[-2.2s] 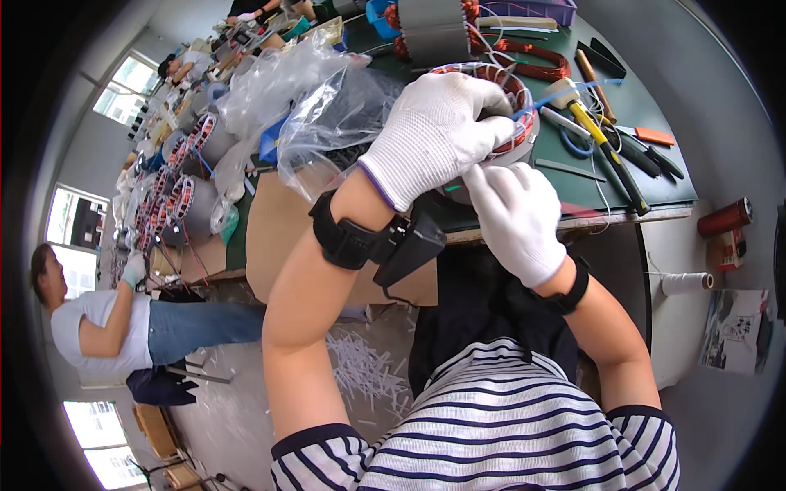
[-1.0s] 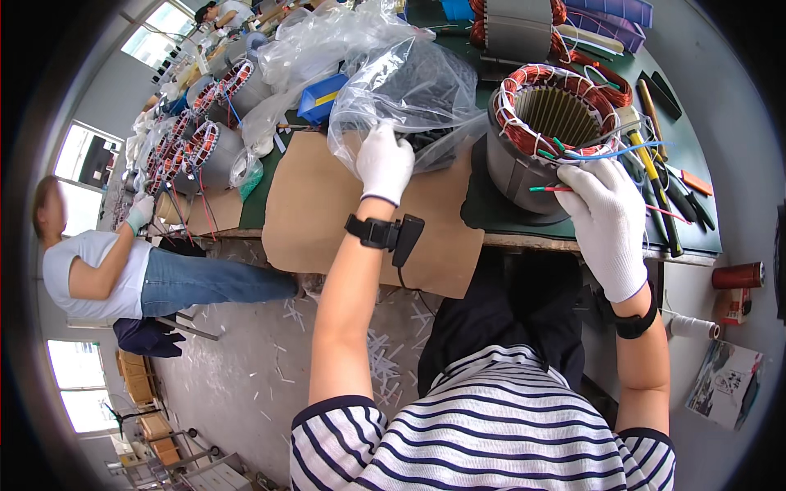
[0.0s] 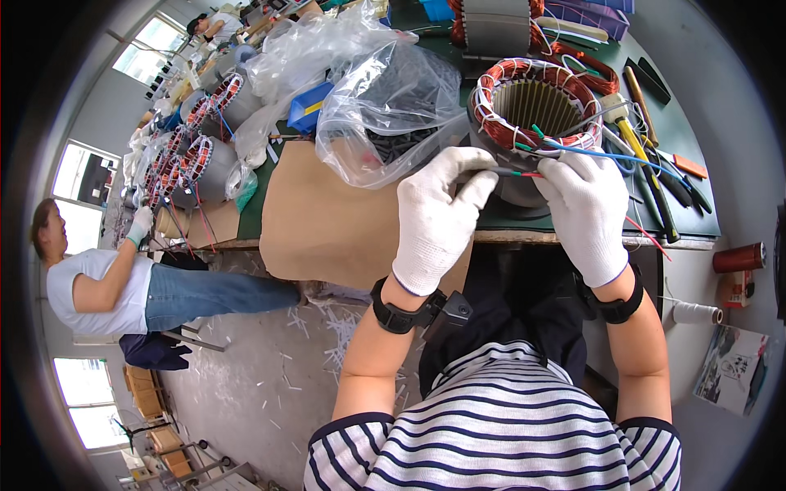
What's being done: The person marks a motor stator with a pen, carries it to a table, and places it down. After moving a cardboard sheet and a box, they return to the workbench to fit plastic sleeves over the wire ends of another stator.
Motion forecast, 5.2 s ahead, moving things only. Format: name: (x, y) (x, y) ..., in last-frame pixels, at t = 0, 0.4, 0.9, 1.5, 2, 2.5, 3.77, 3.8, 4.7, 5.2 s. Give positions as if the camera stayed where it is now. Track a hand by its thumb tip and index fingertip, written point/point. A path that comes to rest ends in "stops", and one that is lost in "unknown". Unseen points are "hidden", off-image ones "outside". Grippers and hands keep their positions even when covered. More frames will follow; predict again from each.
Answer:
short dark grey plastic sleeve: (501, 171) (535, 170) hidden hidden hidden hidden (543, 187) stops
short dark grey plastic sleeve: hidden hidden (401, 123) (531, 159) hidden hidden hidden hidden hidden hidden
left hand: (491, 175)/(489, 162) (525, 171)/(525, 163) (407, 128)/(400, 121) (507, 156)/(501, 144) (399, 131)/(394, 127) (503, 160)/(513, 138) (389, 145)/(389, 130) (390, 147)/(390, 131) (492, 126)/(495, 116) (489, 138)/(496, 118)
right hand: (545, 182)/(548, 168) (555, 192)/(557, 170) (563, 165)/(567, 145) (573, 170)/(568, 148) (568, 172)/(564, 149) (566, 170)/(561, 148) (578, 164)/(572, 141) (577, 163)/(571, 141) (563, 170)/(563, 159) (568, 174)/(561, 153)

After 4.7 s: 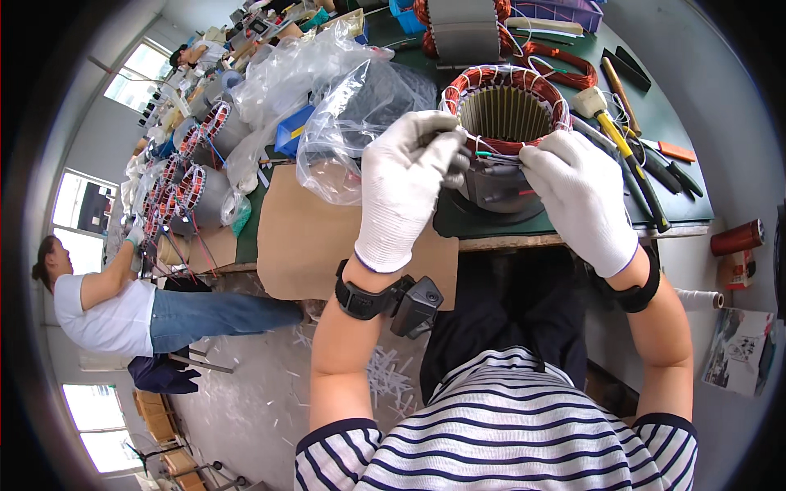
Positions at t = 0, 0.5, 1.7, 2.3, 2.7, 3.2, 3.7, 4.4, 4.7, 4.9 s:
short dark grey plastic sleeve: hidden hidden hidden hidden (394, 203) (483, 132) (564, 77) (561, 92) (555, 94) (575, 100)
left hand: (459, 139)/(462, 128) (455, 151)/(461, 131) (397, 181)/(402, 173) (372, 139)/(366, 138) (406, 198)/(398, 191) (507, 72)/(505, 62) (519, 65)/(520, 60) (529, 96)/(545, 75) (525, 98)/(554, 88) (519, 93)/(557, 100)
right hand: (535, 175)/(534, 163) (542, 177)/(531, 157) (617, 197)/(618, 193) (570, 218)/(568, 209) (541, 248)/(537, 231) (613, 146)/(601, 144) (577, 84)/(573, 74) (573, 101)/(572, 100) (564, 118)/(566, 104) (588, 131)/(579, 102)

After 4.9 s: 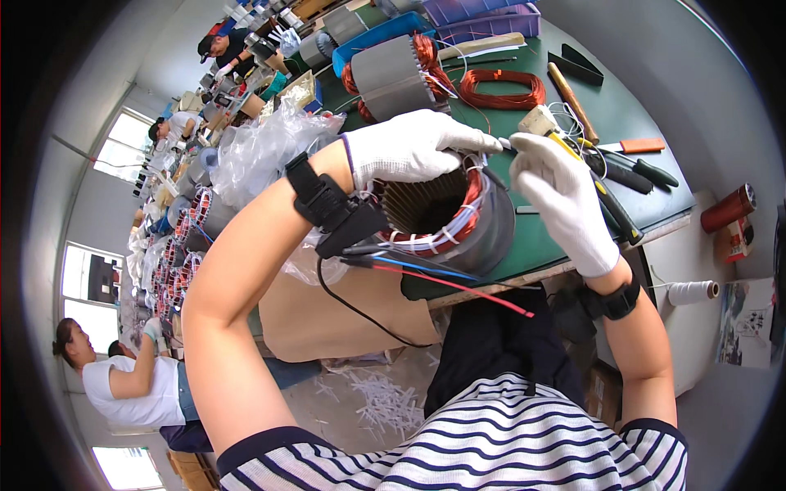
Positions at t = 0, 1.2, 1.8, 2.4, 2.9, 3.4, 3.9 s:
grey motor stator with copper windings and lead wires: (442, 215) (431, 198) stops
short dark grey plastic sleeve: (505, 144) (439, 223) (442, 214) (432, 224) (437, 222) (444, 208) hidden
left hand: (444, 157)/(487, 148) (429, 221)/(432, 207) (431, 217)/(433, 204) (429, 217)/(434, 203) (428, 233)/(413, 209) (432, 225)/(428, 211) (434, 229)/(426, 192)
right hand: (519, 179)/(507, 147) (470, 201)/(450, 182) (465, 202)/(467, 180) (463, 204)/(464, 185) (459, 204)/(465, 185) (461, 208)/(464, 187) (490, 235)/(499, 202)

